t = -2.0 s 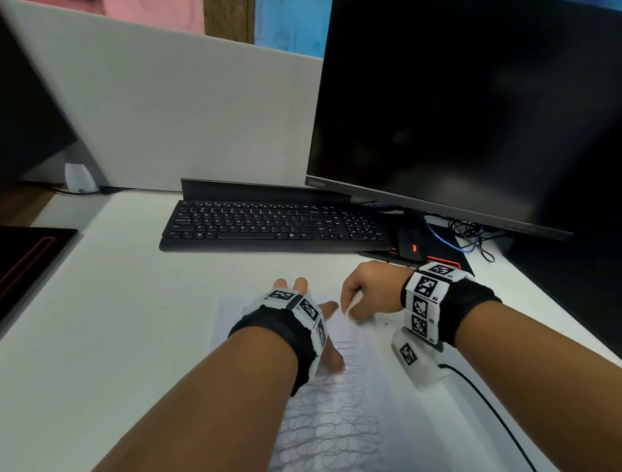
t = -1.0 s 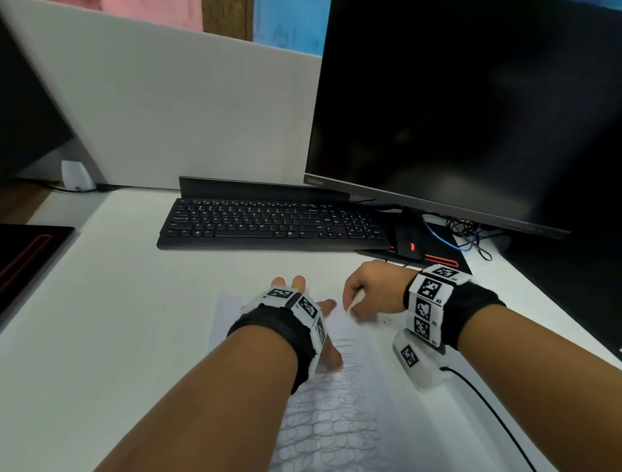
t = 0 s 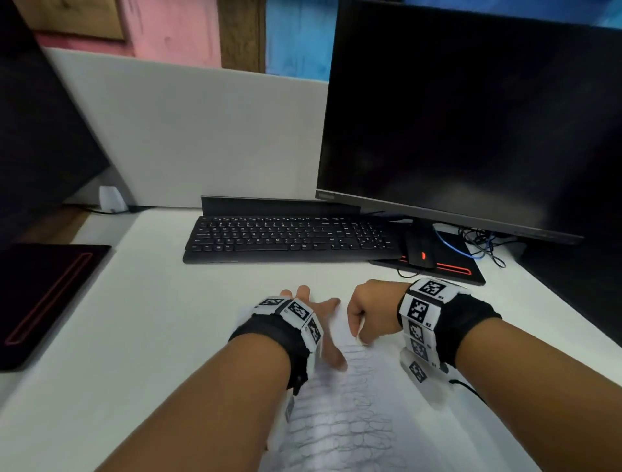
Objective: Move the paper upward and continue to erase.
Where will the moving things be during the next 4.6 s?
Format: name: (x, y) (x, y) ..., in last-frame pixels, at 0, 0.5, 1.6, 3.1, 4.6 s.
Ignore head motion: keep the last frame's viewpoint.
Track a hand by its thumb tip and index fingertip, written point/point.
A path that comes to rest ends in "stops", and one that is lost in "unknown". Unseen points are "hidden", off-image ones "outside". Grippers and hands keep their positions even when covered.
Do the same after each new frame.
white paper with pencil scribbles: (330, 399) (314, 398) (320, 413) (322, 419) (317, 405)
small white eraser: (361, 329) (359, 332) (251, 335) (259, 336) (275, 321)
left hand: (344, 366)/(335, 303) (240, 377)/(249, 305) (248, 386)/(253, 322) (246, 381)/(249, 315) (265, 385)/(269, 322)
right hand: (365, 338)/(357, 336) (362, 336)/(357, 333) (249, 351)/(241, 349) (256, 350)/(247, 351) (270, 336)/(263, 335)

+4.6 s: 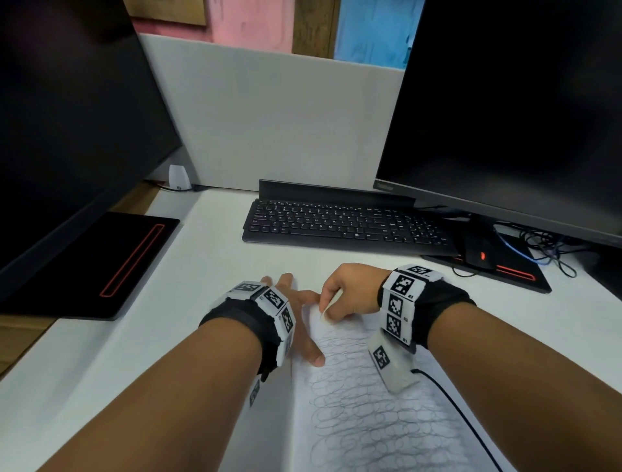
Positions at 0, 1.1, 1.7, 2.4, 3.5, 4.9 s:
small white eraser: (332, 304) (334, 310) (336, 314) (340, 314) (345, 316) (355, 306)
left hand: (320, 363)/(323, 304) (321, 362)/(324, 301) (322, 363)/(327, 300) (320, 363)/(324, 296) (321, 362)/(325, 295) (344, 367)/(342, 307)
right hand: (327, 317)/(320, 315) (330, 324)/(322, 321) (332, 329)/(325, 327) (336, 329)/(329, 326) (340, 332)/(336, 330) (346, 321)/(342, 318)

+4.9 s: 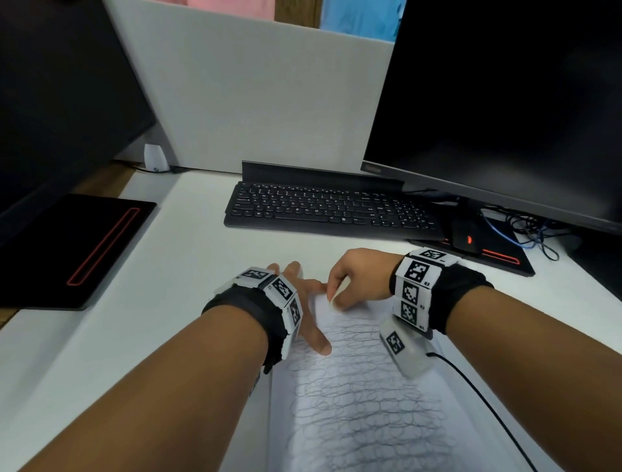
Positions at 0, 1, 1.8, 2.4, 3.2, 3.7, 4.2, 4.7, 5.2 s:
small white eraser: (340, 292) (344, 300) (348, 303) (354, 292) (359, 297) (364, 289) (361, 298) (364, 298) (367, 296)
left hand: (329, 353)/(328, 293) (328, 352)/(330, 285) (326, 352)/(329, 283) (326, 353)/(329, 283) (326, 353)/(330, 284) (353, 352)/(349, 293) (355, 352)/(348, 296) (354, 354)/(350, 293) (355, 355)/(352, 291)
right hand: (332, 307)/(328, 304) (338, 315)/(334, 314) (342, 319)/(338, 314) (347, 308)/(342, 304) (353, 311)/(349, 307) (358, 302)/(356, 300) (357, 313)/(351, 309) stops

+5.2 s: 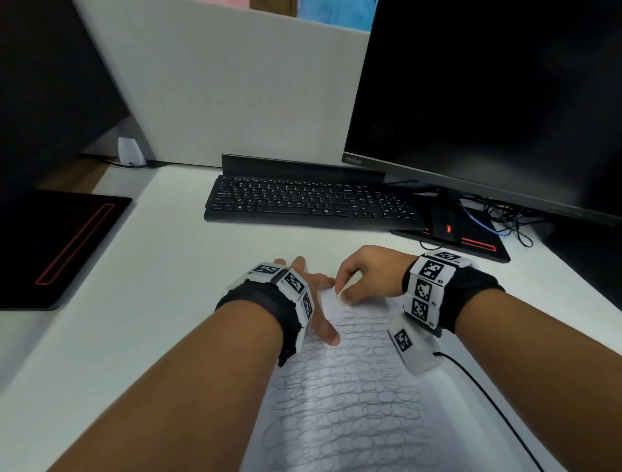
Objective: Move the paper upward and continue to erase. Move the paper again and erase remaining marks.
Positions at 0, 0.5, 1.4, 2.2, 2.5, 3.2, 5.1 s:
small white eraser: (349, 286) (352, 286) (357, 296) (366, 298) (365, 288) (354, 264) hidden
left hand: (337, 344)/(335, 282) (336, 344)/(335, 279) (336, 342)/(333, 277) (336, 342)/(333, 277) (337, 343)/(335, 279) (267, 339)/(269, 272) (263, 346)/(263, 276)
right hand: (340, 300)/(335, 296) (343, 301)/(338, 298) (351, 308)/(344, 304) (360, 309)/(354, 305) (361, 297)/(354, 296) (344, 270)/(364, 275) (380, 266)/(371, 271)

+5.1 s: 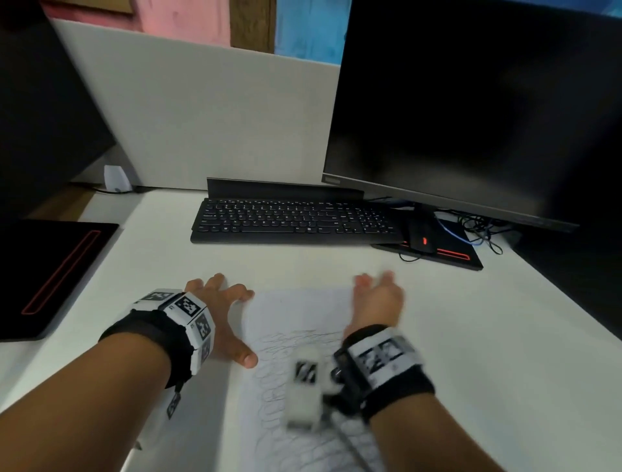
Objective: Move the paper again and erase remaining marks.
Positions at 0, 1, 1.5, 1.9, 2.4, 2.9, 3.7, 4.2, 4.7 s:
white paper with pencil scribbles: (323, 380) (319, 376) (324, 382) (322, 387) (323, 391) (321, 392) (319, 387) stops
small white eraser: hidden (391, 269) (269, 327) (254, 316) (255, 323) (254, 324) (268, 318) (267, 314) (270, 309)
left hand: (252, 364)/(250, 294) (251, 359)/(248, 290) (254, 370)/(256, 290) stops
right hand: (361, 280)/(354, 285) (389, 261)/(375, 271) (270, 323)/(270, 326) (242, 327)/(243, 325) (244, 332)/(242, 330) (246, 336)/(246, 332) (256, 332)/(258, 329) (256, 328)/(254, 325) (261, 323)/(255, 322)

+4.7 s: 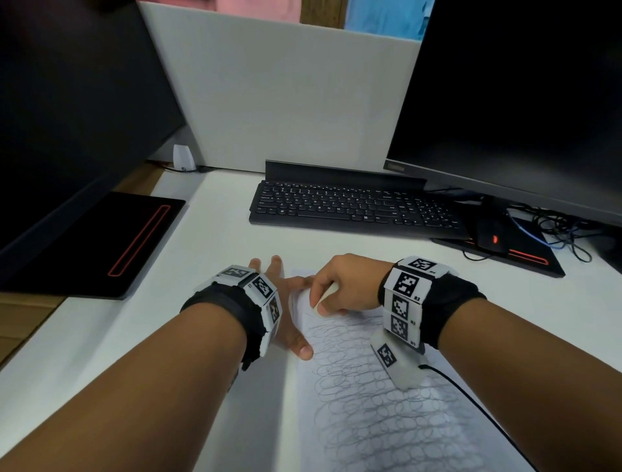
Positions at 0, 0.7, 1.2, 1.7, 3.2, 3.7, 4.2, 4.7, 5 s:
small white eraser: (327, 295) (335, 290) (331, 295) (332, 293) (341, 292) (344, 291) (351, 289) stops
left hand: (307, 357)/(315, 274) (333, 358)/(333, 271) (332, 362)/(333, 275) (332, 360)/(334, 274) (331, 360)/(326, 269) stops
right hand: (317, 308)/(311, 306) (327, 299)/(321, 296) (325, 307)/(324, 306) (323, 307)/(323, 308) (334, 306)/(329, 302) (338, 304)/(333, 301) (342, 303)/(338, 299) (343, 302)/(341, 299) (347, 306)/(344, 303)

